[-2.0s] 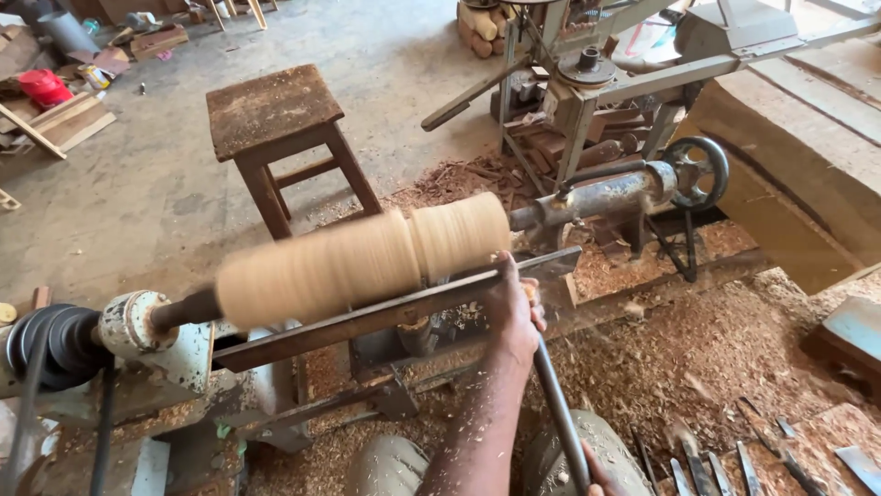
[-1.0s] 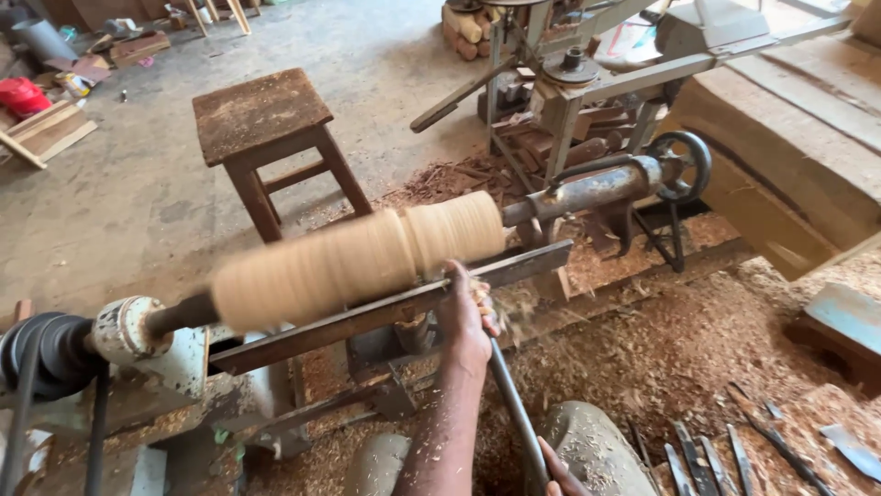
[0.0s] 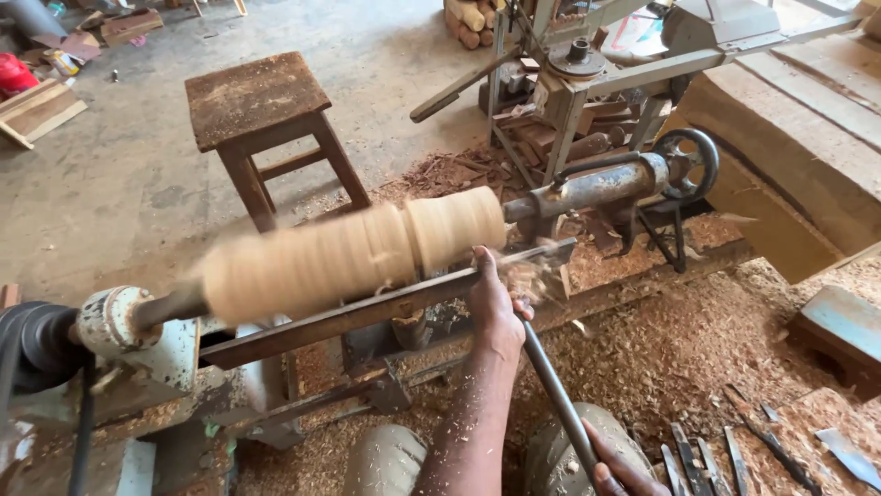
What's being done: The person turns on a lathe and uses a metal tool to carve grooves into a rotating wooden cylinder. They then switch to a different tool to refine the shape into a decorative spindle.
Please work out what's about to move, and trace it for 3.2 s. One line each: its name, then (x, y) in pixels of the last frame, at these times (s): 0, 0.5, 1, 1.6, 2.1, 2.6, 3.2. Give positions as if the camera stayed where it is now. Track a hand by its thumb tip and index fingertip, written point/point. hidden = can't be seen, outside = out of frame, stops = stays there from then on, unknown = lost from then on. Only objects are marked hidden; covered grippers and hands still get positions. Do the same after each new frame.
long round metal gouge: (555, 390) (527, 397) (565, 393) (558, 393) (570, 383) (538, 398) (505, 415)
left hand: (477, 248)/(508, 277) (467, 249)/(498, 279) (500, 248)/(525, 280) (494, 246)/(523, 277) (491, 245)/(516, 276) (454, 258)/(483, 286) (432, 270)/(457, 304)
right hand: (598, 462)/(591, 423) (557, 480)/(554, 441) unknown

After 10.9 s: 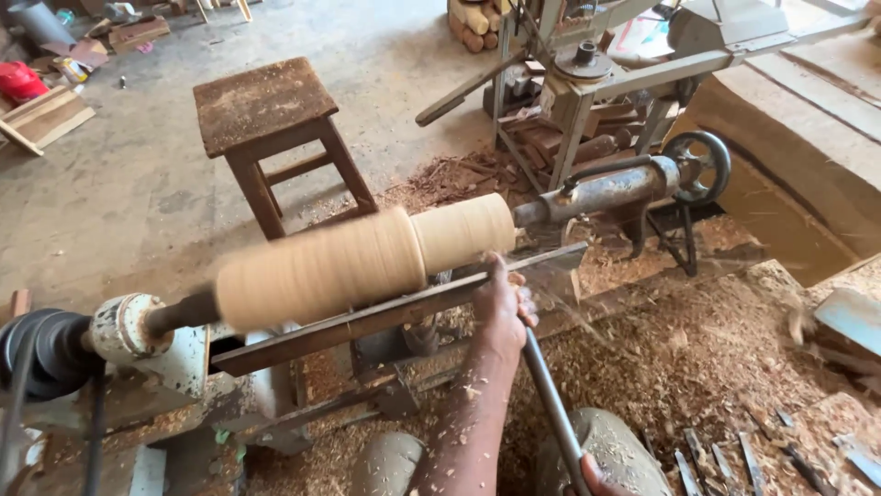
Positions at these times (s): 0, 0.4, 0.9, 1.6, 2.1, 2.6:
long round metal gouge: (548, 393) (537, 389) (515, 390) (496, 386) (488, 388) (494, 383)
left hand: (491, 250)/(519, 280) (470, 255)/(500, 279) (462, 260)/(481, 279) (456, 262)/(478, 276) (454, 261)/(482, 276) (455, 262)/(489, 275)

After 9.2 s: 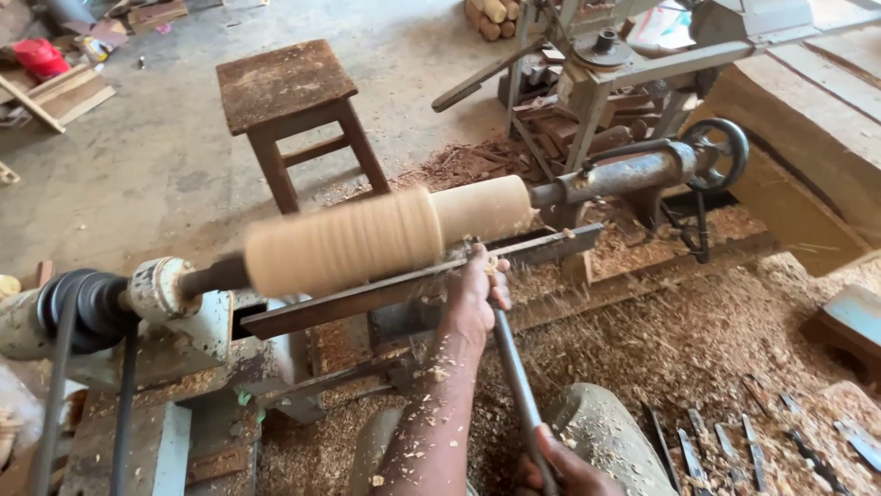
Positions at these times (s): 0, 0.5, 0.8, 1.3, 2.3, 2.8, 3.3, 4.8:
long round metal gouge: (515, 372) (853, 477) outside outside (788, 425) stops
dark flat chisel: (815, 459) (815, 459) (815, 459) (815, 459) hidden hidden hidden (511, 348)
thin white stick: hidden outside outside outside hidden hidden (764, 302) hidden
left hand: (484, 247)/(509, 269) (497, 191)/(465, 215) (490, 195)/(466, 221) (566, 344)/(574, 343) outside outside/(584, 485) unknown
right hand: (545, 421)/(541, 469) outside outside outside (795, 482)/(799, 488) outside (726, 346)/(725, 304) (514, 361)/(514, 334)

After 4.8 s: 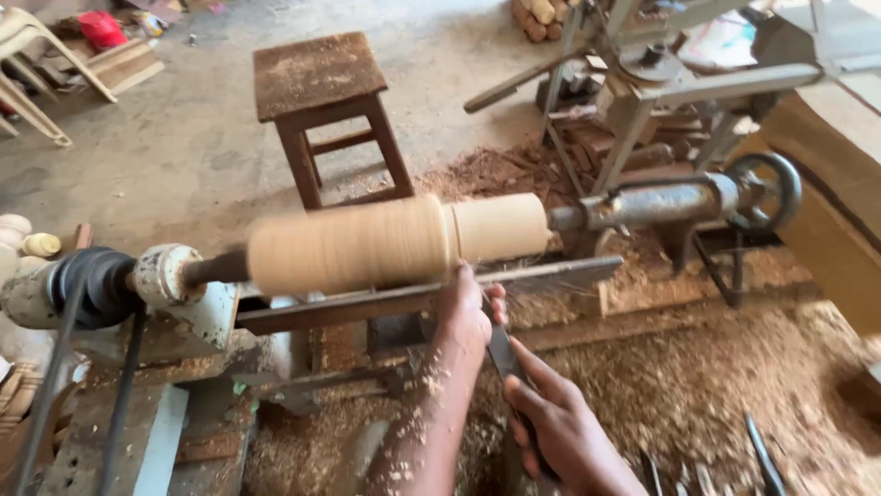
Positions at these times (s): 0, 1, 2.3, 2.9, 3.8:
dark flat chisel: (507, 361) (449, 495) (495, 338) (506, 348) (488, 346)
left hand: (452, 261)/(473, 271) (402, 385)/(422, 387) (439, 247)/(460, 260) (438, 243)/(471, 257) (455, 244)/(469, 254)
right hand: (503, 380)/(509, 350) outside (489, 359)/(484, 324) (506, 361)/(499, 331) (481, 364)/(492, 330)

